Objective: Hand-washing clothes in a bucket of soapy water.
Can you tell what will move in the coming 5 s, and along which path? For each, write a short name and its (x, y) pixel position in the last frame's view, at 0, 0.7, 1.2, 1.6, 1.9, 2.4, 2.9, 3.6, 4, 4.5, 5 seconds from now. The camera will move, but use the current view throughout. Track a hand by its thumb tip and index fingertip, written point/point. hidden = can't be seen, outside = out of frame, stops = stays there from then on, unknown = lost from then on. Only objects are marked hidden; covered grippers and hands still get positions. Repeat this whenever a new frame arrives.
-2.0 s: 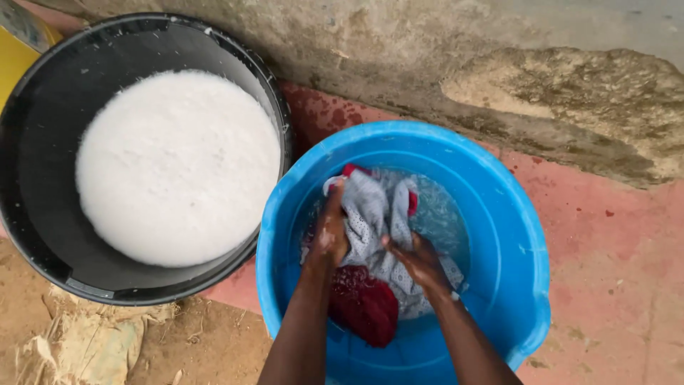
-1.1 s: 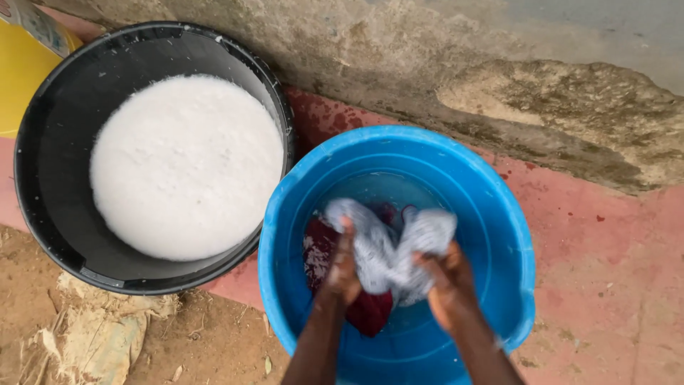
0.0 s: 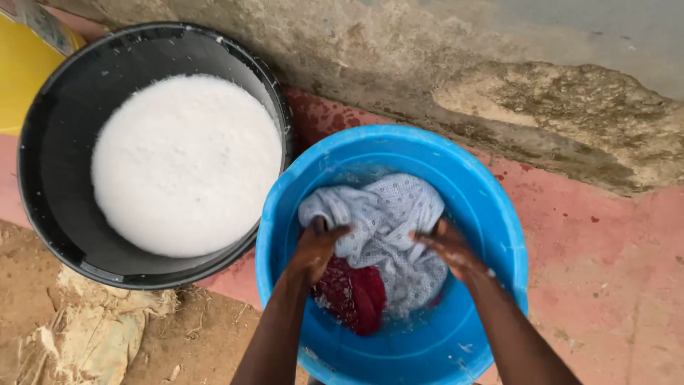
red mat with grey patterned backing: (374, 244) (401, 253) (414, 260) (380, 258) (379, 264) (376, 253) (377, 247) (363, 235) (359, 237) (365, 245) (374, 254)
left hand: (349, 226)/(328, 225) (315, 223)/(283, 243) (301, 297)/(310, 252) (354, 238)/(355, 223) (365, 236)/(370, 233) (374, 255)/(379, 257) (334, 228)/(327, 214) (335, 266)/(294, 253) (324, 247)/(310, 258) (283, 244)/(284, 236) (278, 262)/(280, 252)
right hand: (413, 230)/(417, 210) (500, 235)/(518, 221) (538, 270)/(537, 243) (413, 259)/(408, 250) (333, 309)/(352, 277) (358, 264)/(364, 267) (435, 201)/(439, 199) (406, 215)/(413, 214) (414, 201)/(419, 201) (419, 244)/(427, 225) (478, 230)/(480, 216)

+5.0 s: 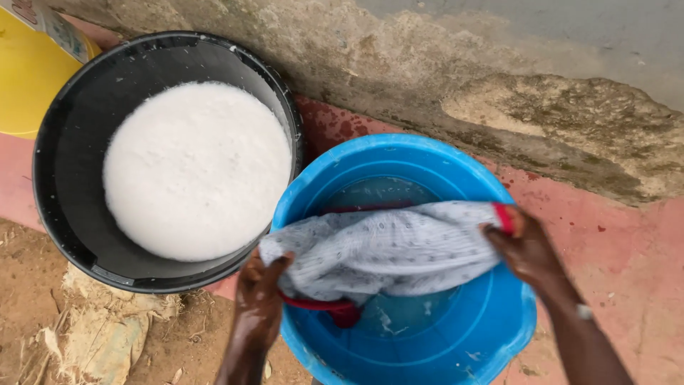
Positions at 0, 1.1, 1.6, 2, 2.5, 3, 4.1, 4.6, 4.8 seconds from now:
red mat with grey patterned backing: (383, 251) (399, 250) (383, 258) (374, 259) (382, 250) (380, 246) (382, 228) (380, 234) (385, 240)
left hand: (289, 258)/(290, 249) (320, 252)/(331, 245) (367, 228)/(382, 234) (352, 218)/(366, 211) (353, 220)/(362, 204) (334, 221)/(346, 215) (349, 233)/(342, 251) (306, 240)/(313, 240) (324, 245)/(320, 247)
right hand: (485, 229)/(487, 215) (492, 227)/(474, 223) (412, 252)/(401, 231) (415, 263)/(404, 229) (347, 285)/(355, 270) (398, 193)/(400, 194) (426, 221)/(433, 230) (470, 224)/(463, 220) (440, 264)/(450, 229)

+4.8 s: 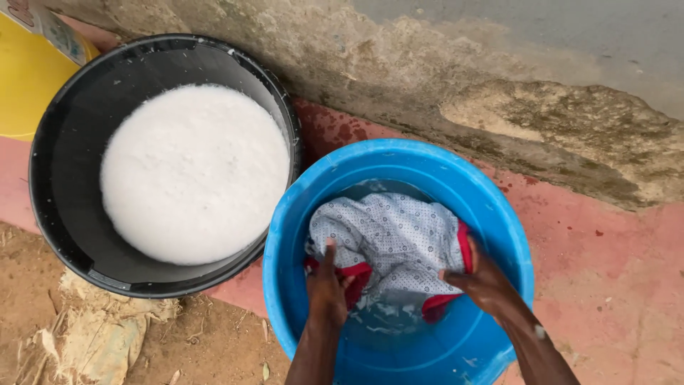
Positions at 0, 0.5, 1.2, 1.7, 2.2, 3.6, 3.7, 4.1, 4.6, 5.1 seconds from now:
red mat with grey patterned backing: (387, 244) (401, 245) (418, 263) (395, 244) (392, 246) (390, 228) (391, 229) (387, 232) (383, 235) (395, 243)
left hand: (325, 249)/(321, 251) (285, 257)/(293, 252) (306, 305)/(306, 267) (340, 231)/(349, 222) (383, 248)/(385, 242) (380, 246)/(350, 236) (373, 240)/(340, 231) (332, 237)/(338, 244) (360, 241)/(344, 252) (306, 250)/(311, 253)
right hand: (442, 269)/(453, 233) (528, 259)/(524, 234) (553, 279)/(550, 256) (460, 232)/(453, 223) (343, 280)/(355, 262) (421, 238)/(440, 244) (420, 244)/(436, 250) (441, 233)/(439, 231) (391, 238)/(404, 242) (492, 236)/(491, 237)

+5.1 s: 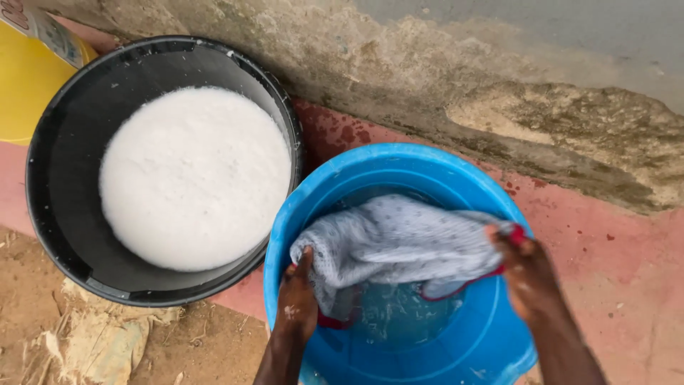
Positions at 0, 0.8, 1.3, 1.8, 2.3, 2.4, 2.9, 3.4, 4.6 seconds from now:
red mat with grey patterned backing: (395, 246) (419, 261) (396, 251) (392, 259) (377, 237) (376, 237) (384, 232) (389, 261) (385, 278)
left hand: (305, 254)/(309, 256) (319, 306)/(321, 282) (368, 230)/(380, 218) (369, 236)/(372, 242) (353, 243)/(315, 232) (359, 253)/(317, 247) (310, 265)/(319, 264) (334, 273)/(323, 247) (349, 270)/(354, 239)
right hand: (493, 238)/(491, 239) (508, 277)/(511, 259) (366, 285)/(368, 265) (391, 196)/(400, 210) (413, 236)/(436, 230) (406, 241)/(432, 238) (458, 227)/(460, 225) (461, 271)/(474, 214) (428, 250)/(410, 255)

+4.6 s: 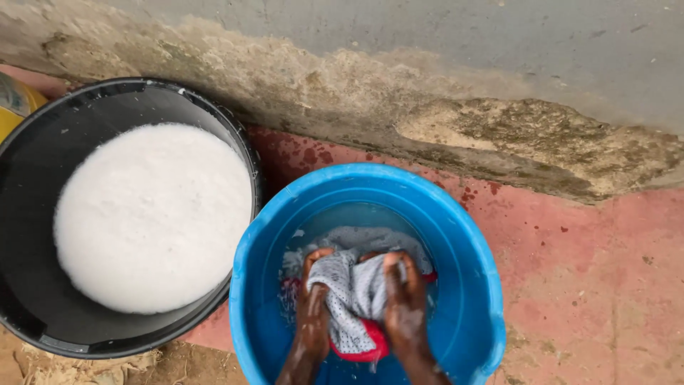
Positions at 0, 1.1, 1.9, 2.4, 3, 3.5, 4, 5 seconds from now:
red mat with grey patterned backing: (355, 289) (354, 255) (357, 259) (369, 293) outside hidden hidden (568, 348)
left hand: (319, 285)/(324, 253) (322, 261)/(296, 240) (341, 279)/(335, 281) (328, 287)/(311, 277) (392, 375)/(383, 371) unknown
right hand: (392, 257)/(378, 263) (379, 262)/(396, 236) (369, 272)/(371, 242) (416, 262)/(416, 259) outside/(365, 304) unknown

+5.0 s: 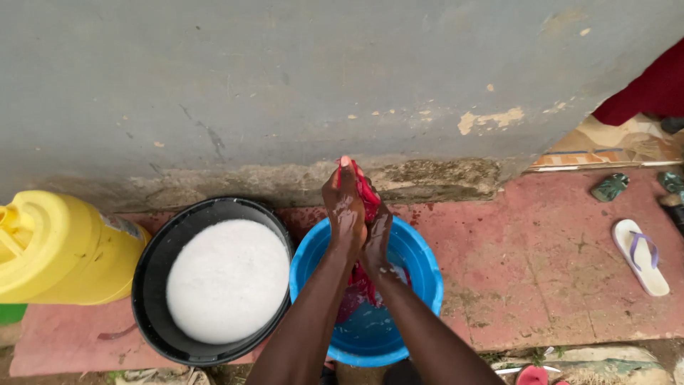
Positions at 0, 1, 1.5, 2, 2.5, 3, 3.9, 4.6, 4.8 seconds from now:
red mat with grey patterned backing: (363, 219) (365, 238) (380, 266) (374, 218) (381, 208) (359, 212) (335, 191) (312, 206) (315, 200)
left hand: (343, 161)/(357, 185) (342, 167)/(359, 191) (391, 182)/(383, 200) (331, 192)/(374, 210) (387, 227)/(388, 221) (377, 223)/(365, 223) (374, 202)/(365, 203) (354, 191)/(345, 184) (360, 184)/(338, 187)
right hand: (374, 208)/(362, 195) (341, 241)/(364, 209) (362, 238)/(365, 221) (353, 193)/(350, 195) (349, 162)/(338, 167) (346, 179)/(348, 180) (366, 242)/(358, 215) (345, 239)/(342, 216) (337, 236)/(335, 214)

